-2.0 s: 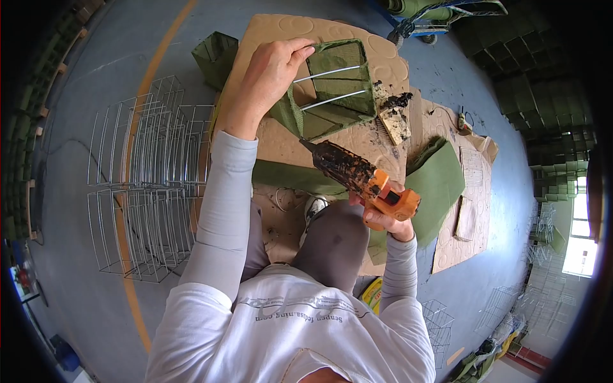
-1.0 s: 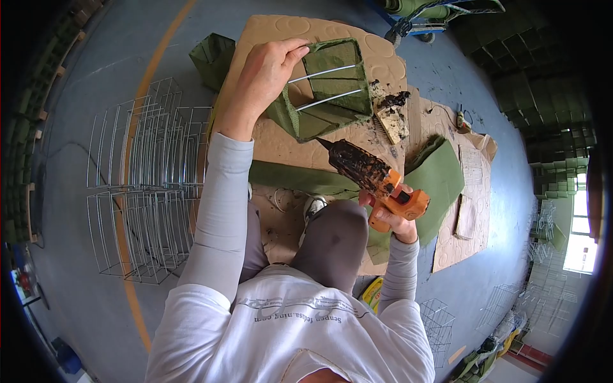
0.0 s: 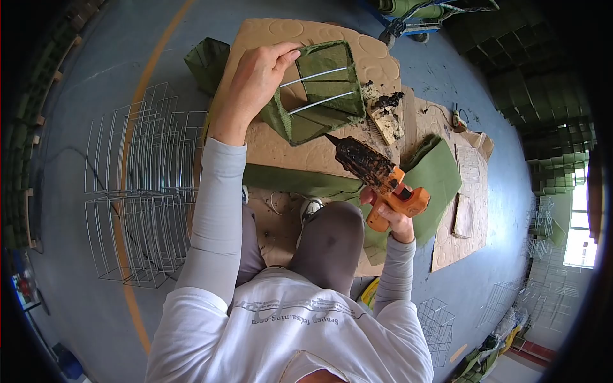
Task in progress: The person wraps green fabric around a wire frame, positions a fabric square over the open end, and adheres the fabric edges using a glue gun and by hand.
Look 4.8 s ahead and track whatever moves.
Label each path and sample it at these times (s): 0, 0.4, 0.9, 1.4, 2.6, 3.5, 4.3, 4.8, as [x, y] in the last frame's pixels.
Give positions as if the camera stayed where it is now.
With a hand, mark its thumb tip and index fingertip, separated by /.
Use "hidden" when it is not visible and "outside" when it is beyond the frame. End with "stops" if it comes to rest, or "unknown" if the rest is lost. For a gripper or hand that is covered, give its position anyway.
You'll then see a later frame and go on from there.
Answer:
green fabric-covered wire frame: [314, 93] [314, 92] [315, 92] [315, 92] [318, 101] [288, 102] [287, 101] [313, 99]
orange glue gun: [384, 179] [388, 178] [392, 176] [397, 175] [403, 177] [404, 183] [413, 184] [413, 181]
left hand: [297, 51]/[295, 44] [297, 51]/[295, 44] [297, 51]/[296, 44] [297, 51]/[295, 43] [315, 64]/[313, 56] [334, 79]/[330, 76] [330, 74]/[326, 71] [317, 64]/[314, 57]
right hand: [374, 208]/[371, 187] [377, 205]/[374, 186] [382, 203]/[377, 184] [387, 200]/[381, 180] [391, 203]/[393, 189] [383, 207]/[397, 194] [398, 211]/[402, 199] [402, 204]/[402, 187]

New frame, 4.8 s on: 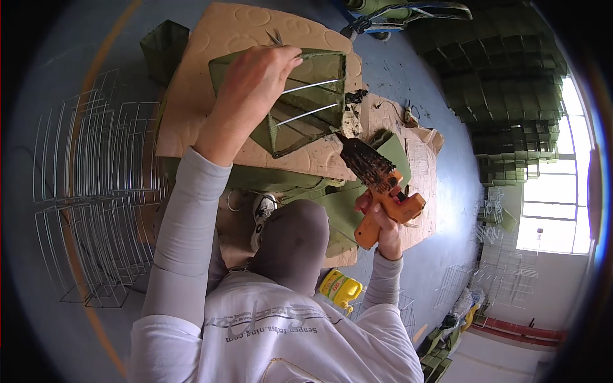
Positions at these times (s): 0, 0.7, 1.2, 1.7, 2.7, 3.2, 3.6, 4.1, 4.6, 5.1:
orange glue gun: [382, 184] [380, 183] [378, 183] [377, 183] [377, 184] [375, 183] [372, 185] [366, 188] [358, 194] [349, 198]
right hand: [372, 206]/[370, 189] [369, 204]/[367, 192] [365, 205]/[364, 191] [363, 207]/[363, 192] [363, 210]/[361, 192] [362, 207]/[362, 193] [359, 209]/[358, 192] [353, 215]/[352, 198] [342, 223]/[345, 211] [334, 229]/[338, 217]

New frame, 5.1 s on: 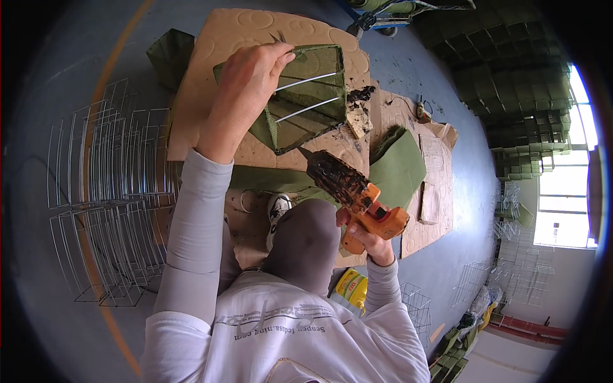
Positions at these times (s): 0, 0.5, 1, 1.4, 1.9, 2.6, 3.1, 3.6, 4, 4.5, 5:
green fabric-covered wire frame: [289, 97] [292, 95] [289, 89] [280, 62] [273, 55] [282, 52] [282, 52] [326, 115] [321, 126] [318, 127] [315, 128]
orange glue gun: [358, 194] [353, 196] [382, 180] [394, 181] [387, 166] [375, 160] [381, 166] [404, 195] [392, 205] [379, 211] [388, 209]
left hand: [292, 54]/[287, 48] [294, 53]/[290, 48] [280, 45]/[277, 38] [279, 16]/[277, 14] outside [299, 72]/[337, 9] outside [341, 82]/[339, 74] [341, 112]/[344, 101] [339, 124]/[350, 113] [335, 124]/[348, 110]
right hand: [344, 226]/[348, 214] [343, 229]/[346, 218] [365, 207]/[364, 193] [386, 204]/[377, 185] [398, 182]/[375, 164] [380, 168]/[366, 160] [381, 178]/[371, 165] [392, 218]/[396, 192] [382, 228]/[388, 212] [369, 233]/[372, 219] [377, 231]/[380, 217]

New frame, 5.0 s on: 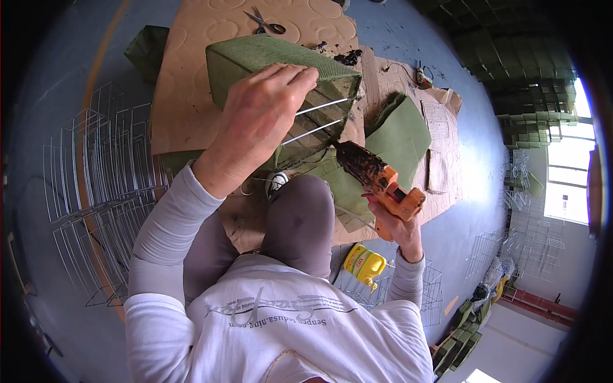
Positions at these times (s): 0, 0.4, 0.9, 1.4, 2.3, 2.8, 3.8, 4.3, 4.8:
green fabric-covered wire frame: [285, 99] [286, 97] [261, 57] [231, 71] stops
orange glue gun: [383, 182] [388, 187] [420, 182] [401, 149] [347, 117] [347, 124] stops
left hand: [301, 90]/[313, 72] [300, 84]/[311, 68] outside [140, 21]/[167, 12] [213, 106]/[201, 94] [189, 110]/[175, 93] [183, 134]/[167, 115] [185, 134]/[171, 117] [187, 136]/[176, 119]
right hand: [371, 208]/[374, 191] [376, 211]/[374, 192] [416, 204]/[403, 177] [398, 167]/[383, 145] [353, 118]/[341, 113] [344, 202]/[339, 201] [317, 206]/[319, 203] [312, 203]/[316, 200] [314, 205]/[314, 205]

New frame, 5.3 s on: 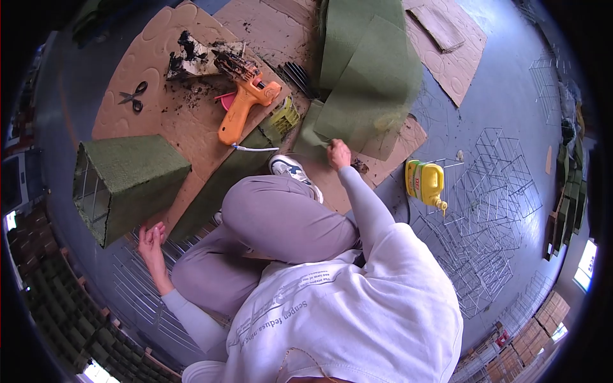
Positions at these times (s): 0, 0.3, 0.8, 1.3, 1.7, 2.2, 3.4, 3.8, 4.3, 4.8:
green mesh fabric square: [314, 134] [319, 137] [327, 135] [325, 147] [325, 149] [328, 127] [129, 288] [117, 312] [116, 307] [124, 269]
left hand: [155, 227]/[146, 221] [148, 229]/[141, 222] [155, 237]/[153, 229] [244, 164]/[239, 146] [317, 128]/[316, 126] [316, 127]/[311, 127] [133, 314]/[141, 316] [119, 340]/[115, 329] [119, 344]/[122, 335] [102, 309]/[104, 298]
right hand: [327, 151]/[329, 151] [334, 141]/[332, 142] [333, 120]/[335, 119] [322, 123]/[326, 123] [323, 124]/[323, 119] [319, 158]/[321, 140] [333, 117]/[338, 113] [125, 326]/[119, 302] [100, 319]/[95, 304] [115, 277]/[121, 278]

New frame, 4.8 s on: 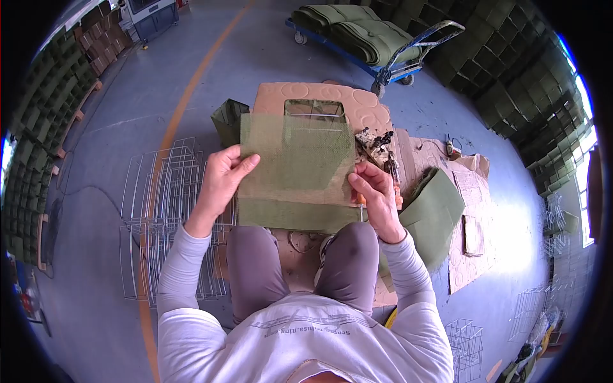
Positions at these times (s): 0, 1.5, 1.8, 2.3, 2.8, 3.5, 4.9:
green mesh fabric square: [297, 172] [314, 125] [314, 126] [314, 126] [313, 126] [313, 124] [310, 117]
left hand: [258, 154]/[262, 155] [285, 108]/[283, 112] [286, 108]/[282, 111] [285, 104]/[282, 108] [284, 104]/[281, 108] [284, 106]/[280, 103] [280, 136]/[270, 121]
right hand: [352, 173]/[349, 178] [352, 119]/[349, 124] [352, 120]/[349, 126] [355, 108]/[350, 118] [345, 100]/[342, 105] [354, 119]/[358, 113] [352, 134]/[359, 142]

